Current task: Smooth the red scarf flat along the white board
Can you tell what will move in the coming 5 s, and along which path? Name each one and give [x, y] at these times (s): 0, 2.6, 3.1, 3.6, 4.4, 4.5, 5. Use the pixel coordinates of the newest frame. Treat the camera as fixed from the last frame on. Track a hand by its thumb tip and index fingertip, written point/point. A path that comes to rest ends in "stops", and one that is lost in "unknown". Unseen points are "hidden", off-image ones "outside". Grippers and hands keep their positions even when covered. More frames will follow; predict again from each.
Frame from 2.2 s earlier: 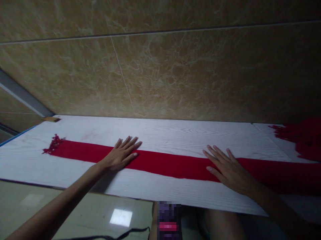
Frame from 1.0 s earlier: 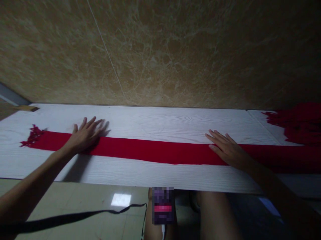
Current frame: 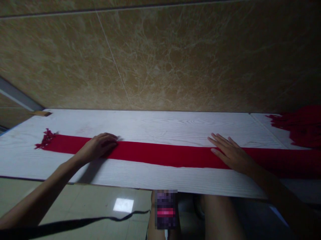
long folded red fringed scarf: [176, 156] [154, 155] [169, 158] [166, 157] [174, 158] [174, 158] [170, 157]
right hand: [211, 150]/[206, 140] [241, 138]/[234, 133] unknown

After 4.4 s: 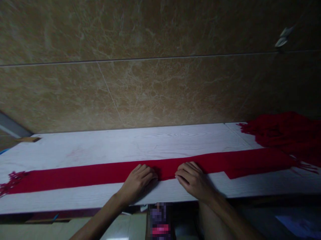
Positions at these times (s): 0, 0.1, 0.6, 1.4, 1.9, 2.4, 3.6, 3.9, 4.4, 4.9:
long folded red fringed scarf: [163, 169] [164, 170] [161, 169] [160, 169] [160, 170] [160, 170] [157, 161] [155, 159] [155, 158] [175, 167]
left hand: [156, 179]/[156, 180] [156, 181]/[156, 182] [160, 173]/[161, 157] [161, 179]/[163, 161] [159, 176]/[160, 157] unknown
right hand: [177, 173]/[176, 177] [177, 176]/[177, 179] [165, 174]/[162, 159] [164, 176]/[162, 161] [163, 173]/[161, 158] [163, 172]/[161, 158] [221, 146]/[214, 140] [225, 161]/[218, 141] [228, 173]/[215, 145] [232, 169]/[220, 143]

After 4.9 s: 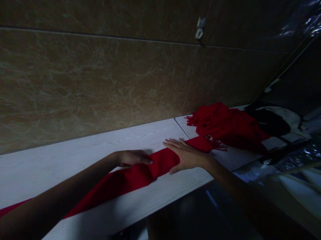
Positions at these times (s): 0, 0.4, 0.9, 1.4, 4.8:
long folded red fringed scarf: [88, 199] [86, 200] [77, 207] [88, 208] [98, 191]
left hand: [157, 164]/[155, 169] [147, 168]/[151, 165] [138, 174]/[138, 177] [157, 161]/[152, 168] outside/[9, 196]
right hand: [168, 171]/[162, 143] [174, 147]/[172, 139] [177, 146]/[172, 140] [182, 143]/[178, 137] [177, 155]/[170, 145]

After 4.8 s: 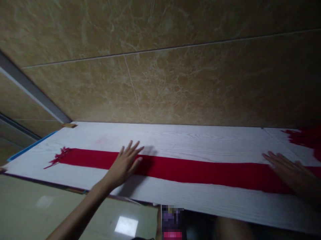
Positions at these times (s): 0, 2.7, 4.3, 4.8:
long folded red fringed scarf: [186, 171] [242, 171] [245, 170] [245, 173]
right hand: [275, 176]/[261, 158] [258, 165]/[256, 153] [294, 183]/[309, 162] outside/[309, 165]

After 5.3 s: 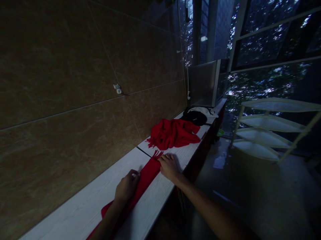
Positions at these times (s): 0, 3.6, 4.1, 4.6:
long folded red fringed scarf: [125, 209] outside outside outside

